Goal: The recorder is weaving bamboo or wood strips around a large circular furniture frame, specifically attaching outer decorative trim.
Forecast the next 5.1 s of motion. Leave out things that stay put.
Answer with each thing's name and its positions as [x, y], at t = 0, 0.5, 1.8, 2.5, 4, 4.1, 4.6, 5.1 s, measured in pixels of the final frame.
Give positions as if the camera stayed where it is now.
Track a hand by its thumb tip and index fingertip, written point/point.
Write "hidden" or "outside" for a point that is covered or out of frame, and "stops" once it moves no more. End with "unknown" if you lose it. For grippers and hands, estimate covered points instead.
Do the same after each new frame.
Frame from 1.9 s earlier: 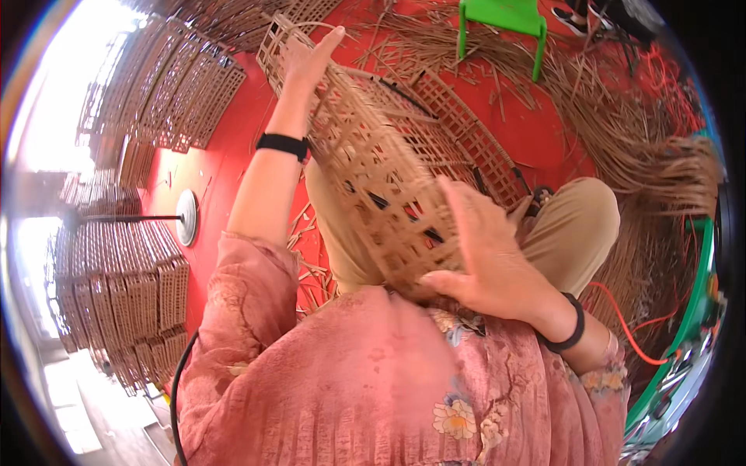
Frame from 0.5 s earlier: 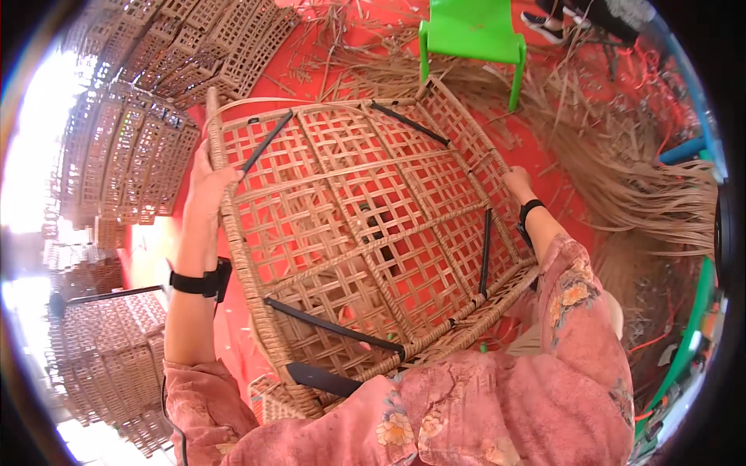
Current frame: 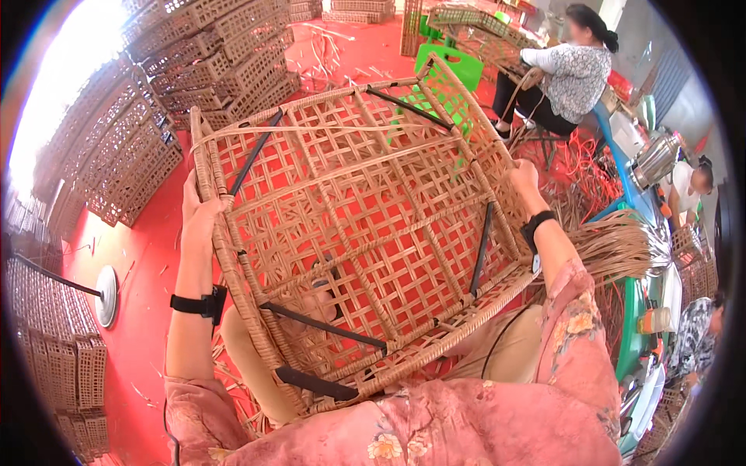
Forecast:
large woven lattice basket frame: [356, 221] [394, 144] [420, 187] [421, 182] stops
long thin tan weaving strip: [303, 128] [303, 128] [377, 186] [383, 191] [407, 181] [407, 182] [410, 180] [420, 166]
left hand: [221, 197]/[202, 163] [284, 227]/[271, 213] [395, 128]/[388, 130] [396, 128]/[398, 134] [401, 138]/[400, 141] [401, 138]/[400, 141] [402, 129]/[402, 135] [416, 127]/[414, 124]
right hand: [508, 167]/[511, 163] [555, 79]/[558, 65] [473, 108]/[465, 99] [456, 105]/[463, 104] [414, 123]/[417, 126] [414, 122]/[417, 126] [418, 119]/[419, 122] [420, 117]/[423, 120]

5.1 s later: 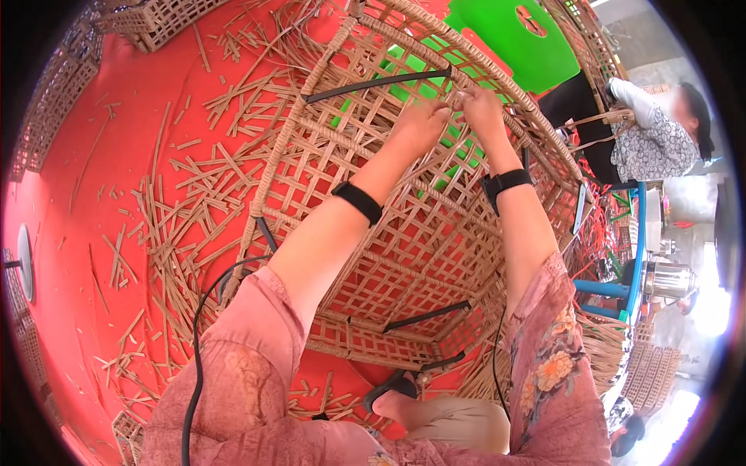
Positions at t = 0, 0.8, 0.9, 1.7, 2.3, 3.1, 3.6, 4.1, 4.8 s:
large woven lattice basket frame: [410, 200] [424, 198] [422, 199] [442, 211] [429, 212] [434, 216] [430, 201] [434, 217] [435, 223]
long thin tan weaving strip: [420, 169] [444, 191] [443, 193] [485, 171] [496, 149] [510, 179] [533, 225] [462, 276] [457, 265]
left hand: [449, 116]/[446, 105] [465, 115]/[456, 108] [465, 115]/[457, 108] [503, 115]/[503, 128] [497, 123]/[490, 119] [533, 147]/[514, 142] [529, 407]/[533, 377] [500, 113]/[500, 104] [503, 123]/[512, 109]
right hand: [459, 95]/[459, 99] [479, 97]/[474, 96] [481, 97]/[475, 96] [524, 117]/[526, 112] [523, 101]/[515, 99] [520, 104]/[517, 102] [517, 114]/[522, 106] [518, 131]/[516, 114] [514, 132]/[507, 131]

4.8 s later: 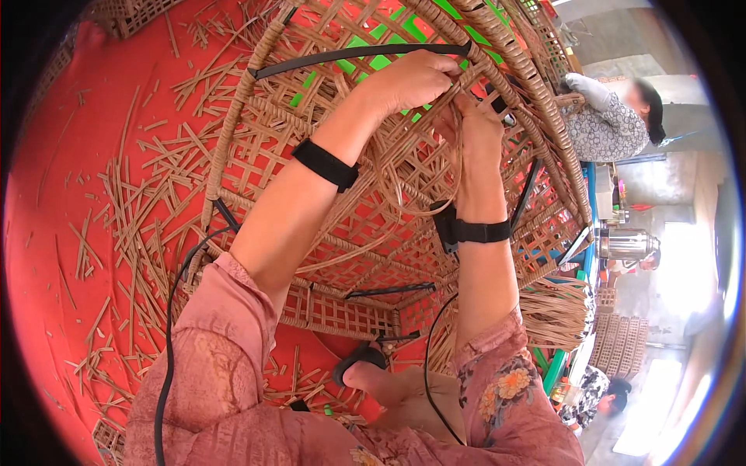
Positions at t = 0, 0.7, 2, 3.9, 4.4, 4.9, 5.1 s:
large woven lattice basket frame: [390, 175] [383, 184] [388, 210] [391, 237] [379, 240] [370, 248] [389, 250]
long thin tan weaving strip: [414, 212] [391, 225] [299, 40] hidden [62, 233] [115, 454] [281, 330]
left hand: [447, 84]/[456, 76] [442, 96]/[433, 84] unknown
right hand: [458, 95]/[452, 95] [478, 88]/[452, 92] [450, 104]/[453, 121] [463, 137]/[465, 133] [483, 137]/[477, 154] [481, 141]/[477, 168] [512, 168]/[497, 171]

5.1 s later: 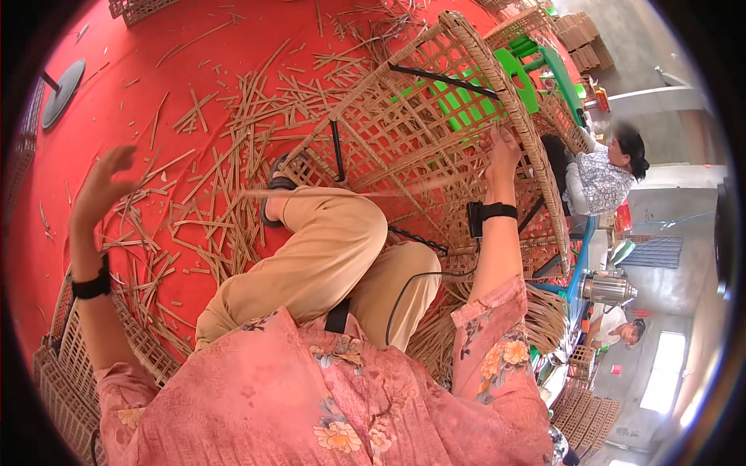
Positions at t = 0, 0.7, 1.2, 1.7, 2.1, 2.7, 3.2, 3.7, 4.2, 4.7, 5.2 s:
long thin tan weaving strip: [350, 193] [346, 181] [350, 175] [411, 160] [427, 147] [379, 172] [456, 155] [460, 152] [467, 148] [466, 151] [462, 152]
left hand: [128, 183]/[133, 151] [485, 119]/[483, 116] [497, 123]/[491, 124] [478, 112]/[467, 100] [410, 175]/[401, 160] [155, 243]/[154, 236] [470, 125]/[468, 120] [473, 133]/[466, 130] [482, 136]/[470, 138] [484, 134]/[477, 140] [477, 134]/[469, 130]
right hand: [495, 126]/[490, 129] [493, 128]/[490, 124] [500, 134]/[505, 131] [511, 128]/[499, 121] [478, 126]/[496, 122] [490, 131]/[491, 126] [482, 134]/[484, 130] [486, 137]/[488, 137] [489, 140]/[491, 138] [491, 141]/[488, 139] [490, 137]/[488, 131]

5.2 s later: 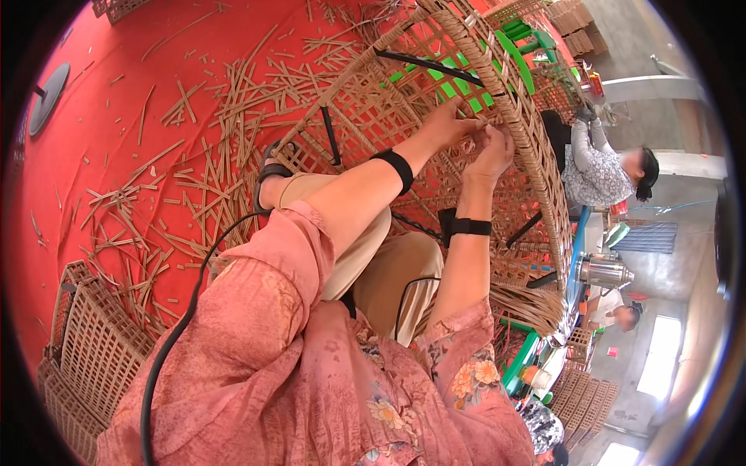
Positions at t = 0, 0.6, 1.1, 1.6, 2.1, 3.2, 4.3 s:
large woven lattice basket frame: [441, 154] [456, 153] [439, 149] [441, 152] [441, 162] [444, 154] [451, 161]
long thin tan weaving strip: [464, 140] [389, 175] [260, 183] [423, 195] [459, 155] [277, 174] [450, 149]
left hand: [480, 122]/[472, 117] [424, 150]/[402, 141] [112, 240]/[107, 222] [437, 117]/[440, 112] [481, 135]/[482, 127] [143, 246]/[142, 237] [459, 141]/[461, 129]
right hand: [494, 125]/[492, 119] [474, 113]/[479, 109] [468, 122]/[480, 118] [479, 135]/[480, 122] [481, 140]/[484, 136] [465, 128]/[468, 137] [464, 135]/[459, 132]

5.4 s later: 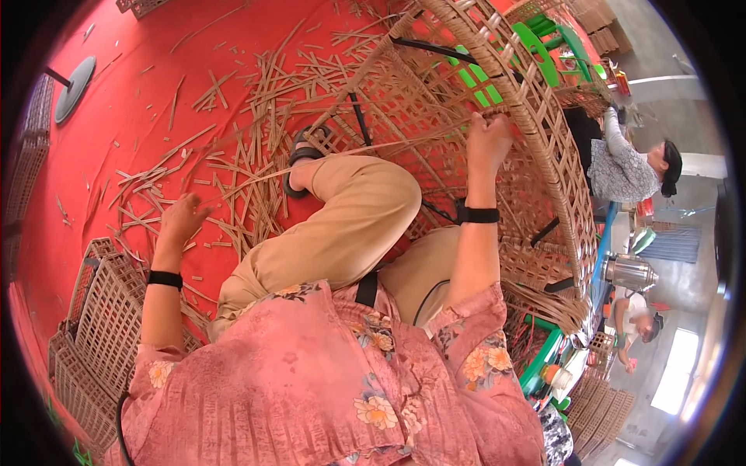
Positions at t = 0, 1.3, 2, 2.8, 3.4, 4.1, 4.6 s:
long thin tan weaving strip: [338, 154] [476, 132] [396, 125] [436, 177] [466, 145] [464, 135] [401, 128]
left hand: [208, 216]/[201, 194] [481, 124]/[481, 117] [331, 140]/[336, 125] [412, 129]/[420, 119] [476, 125]/[473, 120] [469, 127]/[469, 118] [353, 136]/[351, 133]
right hand: [478, 116]/[486, 121] [484, 130]/[482, 122] [468, 117]/[480, 123] [483, 133]/[488, 125] [484, 136]/[488, 130] [477, 131]/[483, 126] [476, 121]/[480, 120]

